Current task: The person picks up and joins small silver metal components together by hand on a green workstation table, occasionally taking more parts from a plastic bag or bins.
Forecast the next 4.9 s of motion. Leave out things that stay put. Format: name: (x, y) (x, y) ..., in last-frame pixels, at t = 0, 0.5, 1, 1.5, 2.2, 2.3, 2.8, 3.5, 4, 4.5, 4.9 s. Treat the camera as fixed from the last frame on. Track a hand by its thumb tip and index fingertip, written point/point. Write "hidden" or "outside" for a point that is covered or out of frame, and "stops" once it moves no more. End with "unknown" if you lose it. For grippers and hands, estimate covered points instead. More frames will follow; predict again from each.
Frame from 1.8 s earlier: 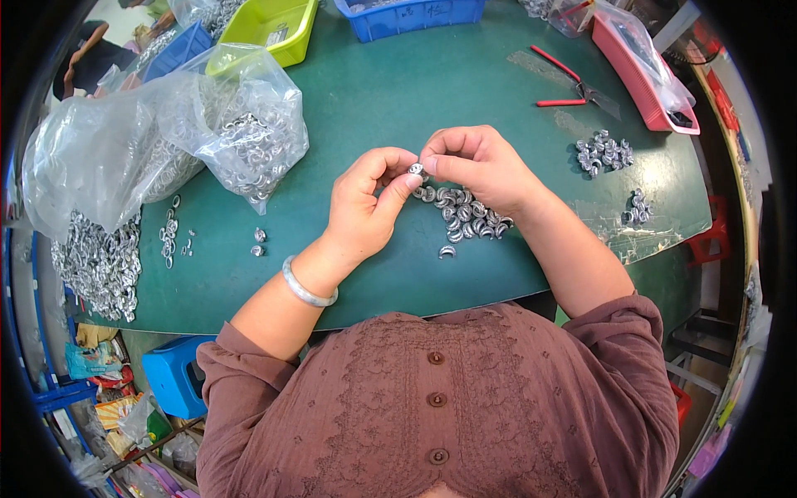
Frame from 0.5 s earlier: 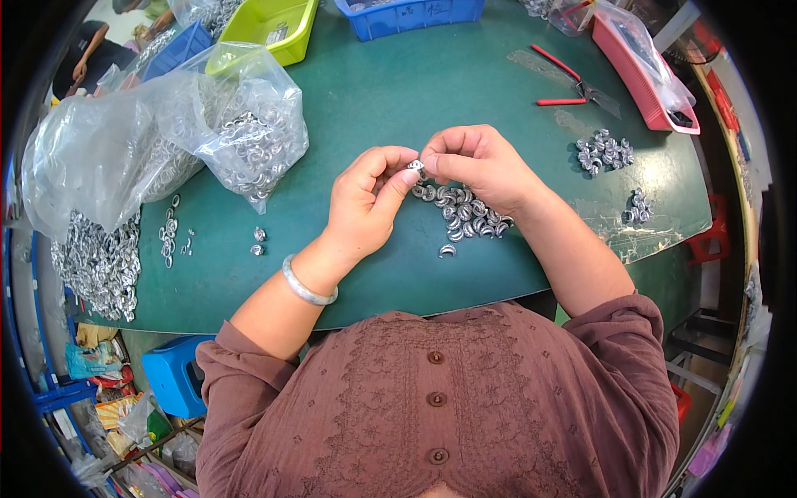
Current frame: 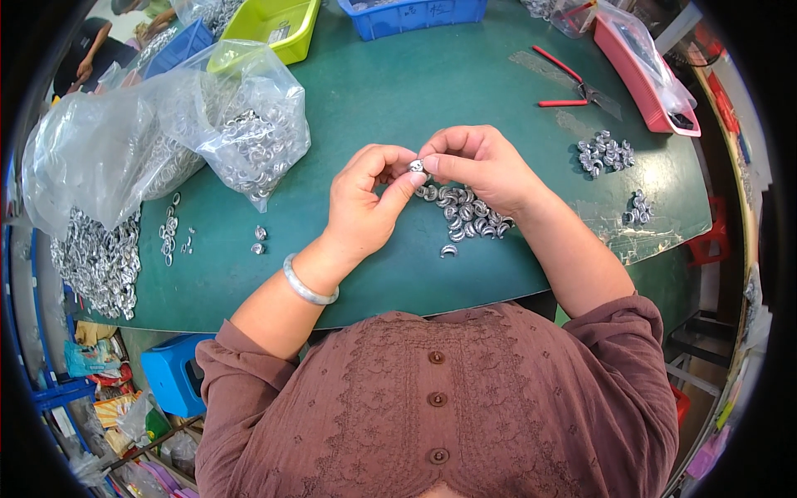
silver curved metal piece: hidden hidden (421, 177) (421, 177) (421, 177) (421, 175) (417, 165) stops
left hand: (414, 177)/(412, 161) (407, 164)/(412, 165) (404, 166)/(408, 145) (415, 178)/(419, 154) (376, 152)/(384, 134) (382, 156)/(388, 140) (403, 171)/(402, 158) (407, 170)/(407, 161) (404, 161)/(409, 161) (403, 160)/(408, 156) (410, 176)/(419, 149)
right hand: (427, 162)/(422, 161) (426, 178)/(407, 156) (423, 160)/(413, 150) (424, 147)/(426, 180) (433, 179)/(427, 165) (433, 181)/(426, 167) (423, 173)/(416, 159) (422, 163)/(412, 154) (422, 173)/(410, 152) (421, 168)/(412, 151) (421, 161)/(413, 169)

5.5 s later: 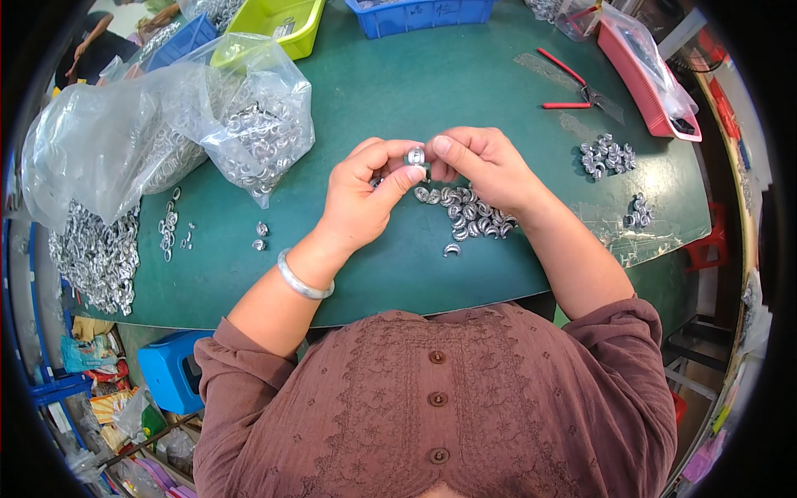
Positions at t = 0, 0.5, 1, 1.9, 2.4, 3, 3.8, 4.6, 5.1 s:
silver curved metal piece: (426, 178) (427, 179) (430, 149) (418, 160) (415, 161) (366, 152) hidden hidden hidden
silver curved metal piece: (433, 195) (433, 195) (433, 195) (433, 195) (433, 195) (428, 183) (420, 167) stops
left hand: (417, 172)/(422, 149) (390, 155)/(399, 139) (416, 164)/(421, 161) (417, 173)/(411, 152) (425, 179)/(420, 154) (387, 157)/(383, 134) (416, 163)/(421, 179) (420, 179)/(420, 153) (425, 176)/(421, 168)
right hand: (435, 143)/(428, 162) (437, 175)/(426, 168) (436, 154)/(430, 149) (430, 160)/(420, 156) (431, 169)/(427, 161) (427, 192)/(421, 172) (427, 180)/(425, 159) (433, 162)/(423, 160) (431, 173)/(429, 165)

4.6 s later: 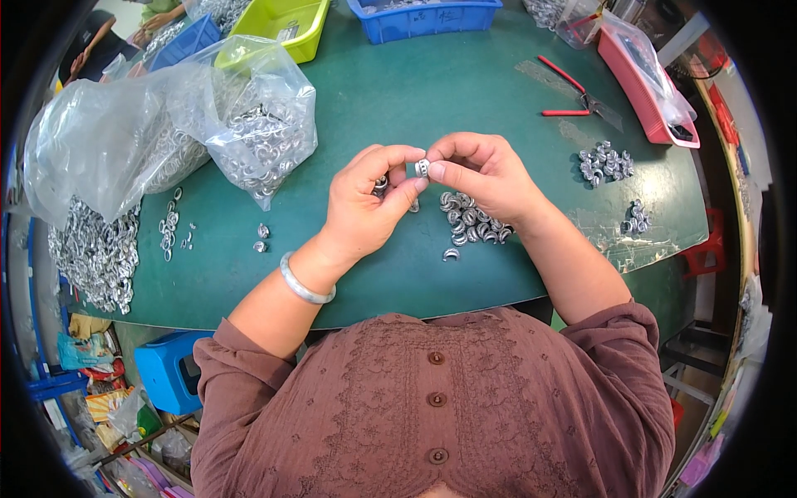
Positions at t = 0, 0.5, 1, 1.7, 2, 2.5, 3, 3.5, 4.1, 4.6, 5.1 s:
silver curved metal piece: (413, 204) (413, 204) (413, 204) (409, 202) (409, 196) (419, 170) (421, 167) (417, 164) (421, 168) (417, 171) (413, 168)
left hand: (421, 185)/(422, 159) (426, 182)/(422, 174) (420, 178)/(417, 157) (380, 148)/(394, 145) (384, 146)/(396, 142) (413, 169)/(420, 176) (413, 171)/(424, 173) (417, 180)/(416, 164) (419, 184)/(419, 158) (423, 181)/(418, 178) (422, 184)/(413, 166)
right hand: (434, 168)/(424, 166) (431, 178)/(430, 170) (434, 172)/(431, 161) (420, 198)/(415, 192) (423, 194)/(420, 189) (434, 171)/(431, 161) (431, 177)/(427, 157) (436, 168)/(432, 156) (433, 171)/(425, 170) (431, 179)/(432, 176) (434, 175)/(431, 167)

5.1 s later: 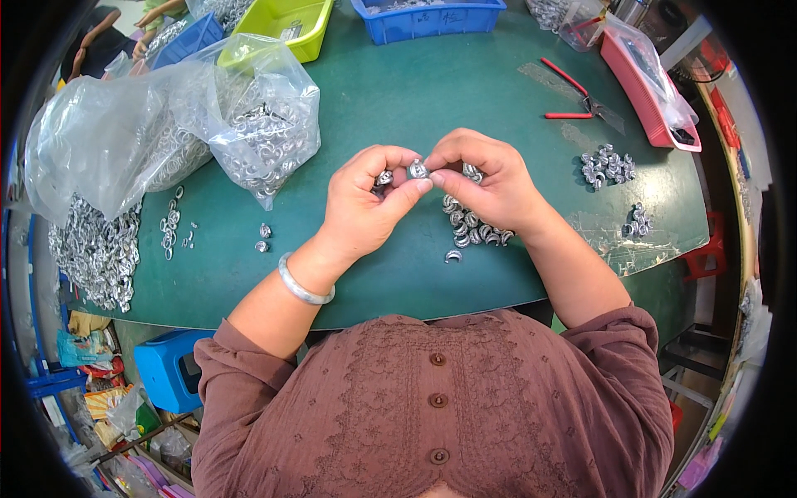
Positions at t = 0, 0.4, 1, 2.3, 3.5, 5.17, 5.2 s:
left hand: (425, 185)/(416, 167) (432, 197)/(417, 178) (429, 180)/(421, 176) (414, 174)/(412, 170) (416, 189)/(416, 174) (423, 187)/(419, 164) (423, 187)/(419, 163)

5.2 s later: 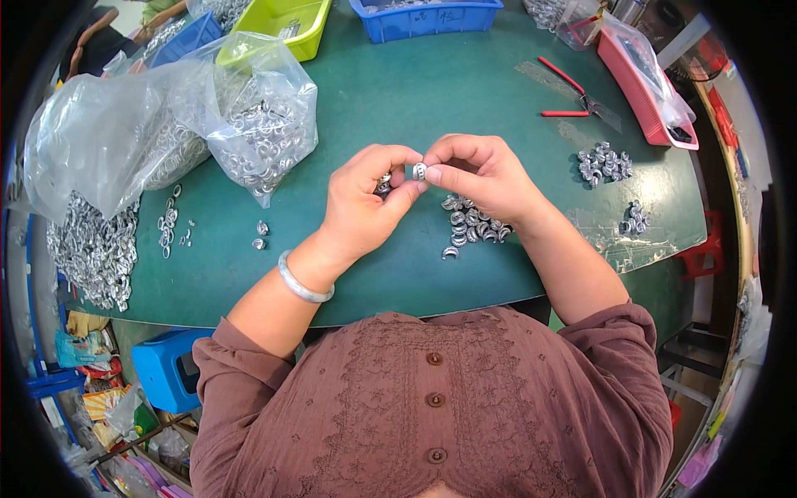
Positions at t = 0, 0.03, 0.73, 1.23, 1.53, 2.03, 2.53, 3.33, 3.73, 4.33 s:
silver curved metal piece: hidden hidden (460, 173) (459, 173) (432, 166) (423, 170) (423, 173) (421, 170) (422, 176) (400, 154)
left hand: (420, 184)/(416, 161) (420, 185)/(416, 161) (422, 186)/(416, 161) (400, 167)/(411, 159) (420, 173)/(424, 175) (430, 189)/(425, 167) (428, 188)/(425, 162) (430, 187)/(421, 171) (423, 187)/(421, 164) (408, 160)/(404, 146)
right hand: (432, 171)/(422, 168) (432, 172)/(422, 170) (464, 136)/(455, 129) (468, 171)/(464, 166) (448, 172)/(443, 164) (442, 174)/(441, 165) (436, 174)/(431, 172) (440, 170)/(435, 166) (438, 175)/(432, 174) (446, 168)/(442, 162)

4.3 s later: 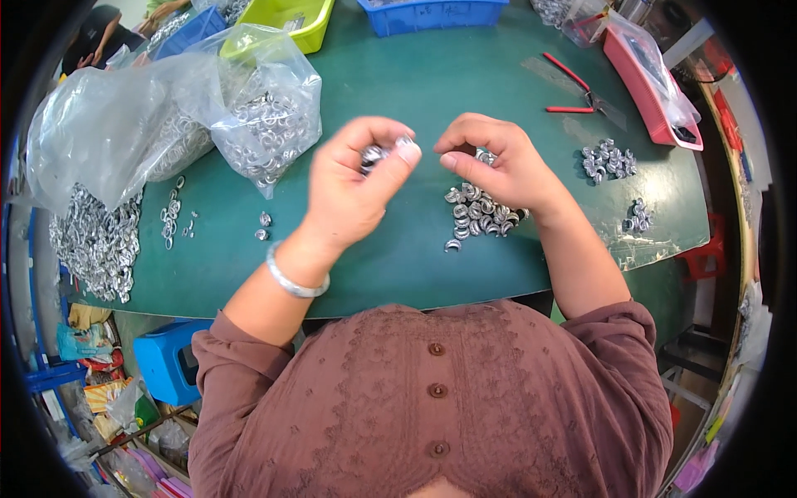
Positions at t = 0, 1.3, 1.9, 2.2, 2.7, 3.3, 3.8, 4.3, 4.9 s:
silver curved metal piece: hidden (404, 153) (433, 142) (432, 151) (429, 148) (427, 152) (429, 158) (408, 148) (386, 185)
left hand: (412, 152)/(409, 138) (377, 170)/(381, 158) (424, 144)/(430, 146) (426, 155)/(428, 155) (412, 147)/(424, 159) (428, 166)/(426, 143) (419, 155)/(428, 166) (395, 132)/(412, 145) (378, 195)/(374, 181)
right hand: (450, 160)/(446, 155) (406, 162)/(404, 154) (445, 153)/(450, 143) (440, 162)/(445, 150) (441, 158)/(437, 149) (440, 150)/(434, 153) (443, 155)/(436, 153) (436, 149)/(429, 149) (432, 168)/(426, 165)

